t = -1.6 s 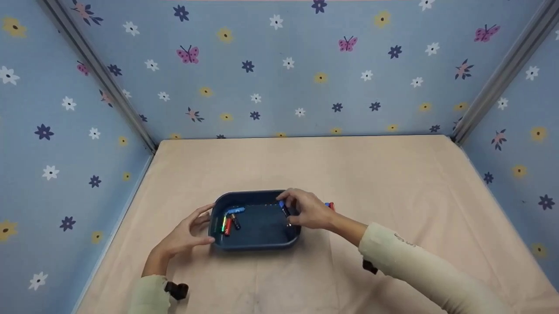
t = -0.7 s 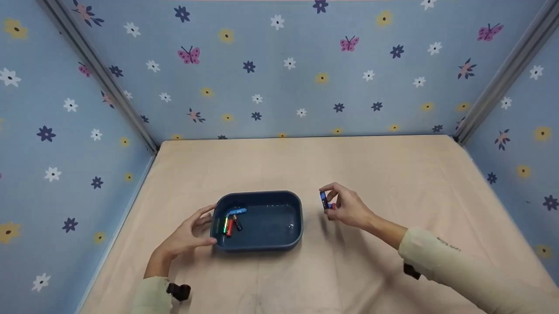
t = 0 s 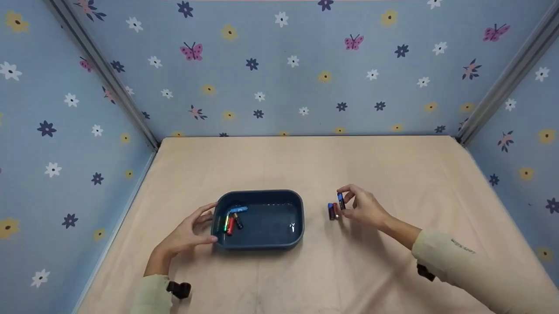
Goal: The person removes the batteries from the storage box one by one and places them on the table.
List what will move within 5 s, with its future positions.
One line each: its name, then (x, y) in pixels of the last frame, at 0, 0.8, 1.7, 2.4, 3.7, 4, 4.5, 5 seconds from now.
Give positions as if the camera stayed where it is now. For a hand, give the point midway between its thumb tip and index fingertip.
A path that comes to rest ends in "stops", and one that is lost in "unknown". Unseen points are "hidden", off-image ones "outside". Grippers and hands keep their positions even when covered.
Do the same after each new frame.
right hand: (333, 199) (335, 206) (333, 206) (328, 193) (282, 186) (267, 190) (241, 194) (234, 197)

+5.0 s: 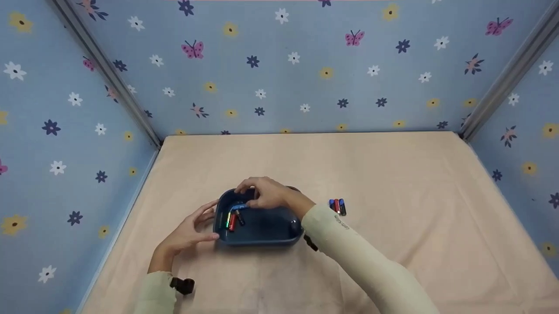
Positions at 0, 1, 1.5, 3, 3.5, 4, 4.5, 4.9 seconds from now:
light blue battery: (240, 207) (240, 207) (246, 212) (249, 215) (254, 214) (264, 212) (274, 205) (284, 201)
right hand: (236, 194) (235, 210) (235, 212) (242, 214) (247, 213) (256, 211) (265, 202) (275, 198)

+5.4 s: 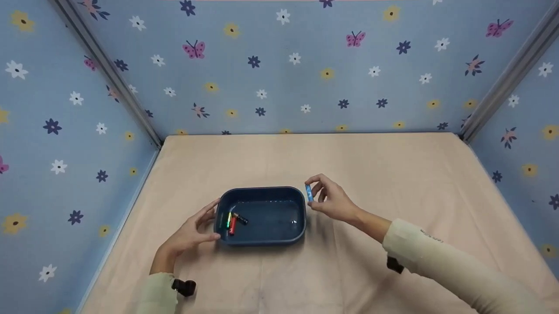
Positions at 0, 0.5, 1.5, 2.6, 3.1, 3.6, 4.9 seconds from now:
light blue battery: (309, 194) (331, 196) (350, 203) (347, 206) stops
right hand: (301, 190) (323, 193) (342, 201) (339, 204) (338, 201) (340, 191) (295, 182)

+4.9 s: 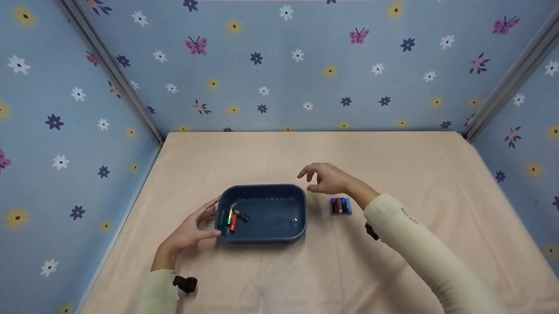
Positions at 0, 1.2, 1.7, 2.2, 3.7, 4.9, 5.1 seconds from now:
black and gold battery: (241, 215) (241, 215) (241, 215) (241, 214) (243, 215) (261, 209) (265, 205)
right hand: (297, 179) (244, 193) (238, 208) (232, 211) (237, 211) (253, 205) (257, 203)

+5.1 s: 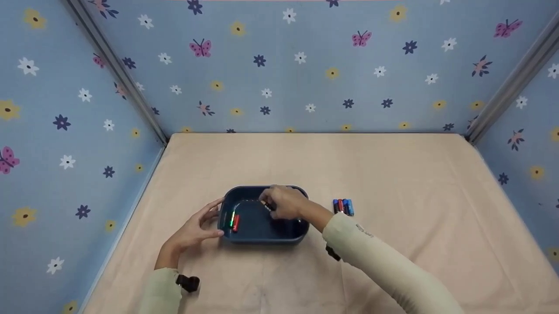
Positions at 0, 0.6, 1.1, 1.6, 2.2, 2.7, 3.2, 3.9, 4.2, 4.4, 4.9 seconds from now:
black and gold battery: (267, 206) (277, 204) (291, 200) (315, 197) (346, 197) (355, 201) (357, 205) stops
right hand: (259, 204) (270, 202) (284, 198) (307, 195) (339, 193) (347, 197) (350, 203) (347, 203) (346, 203) (347, 202) (348, 197)

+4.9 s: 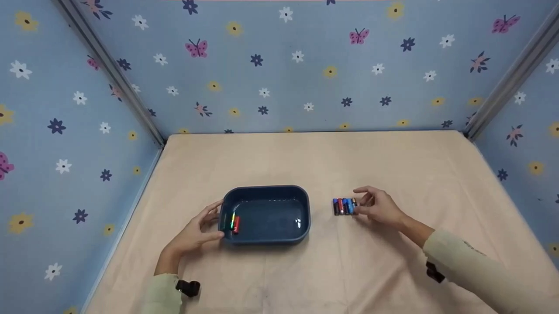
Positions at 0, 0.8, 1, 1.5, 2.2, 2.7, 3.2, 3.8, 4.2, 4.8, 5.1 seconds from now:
red battery: (237, 224) (237, 224) (237, 224) (237, 224) (237, 224) (237, 224) (237, 224) (236, 226) (237, 226) (240, 231) (240, 237)
right hand: (348, 196) (337, 181) (329, 181) (300, 182) (256, 193) (236, 206) (232, 219) (232, 221) (233, 220) (236, 227) (235, 230)

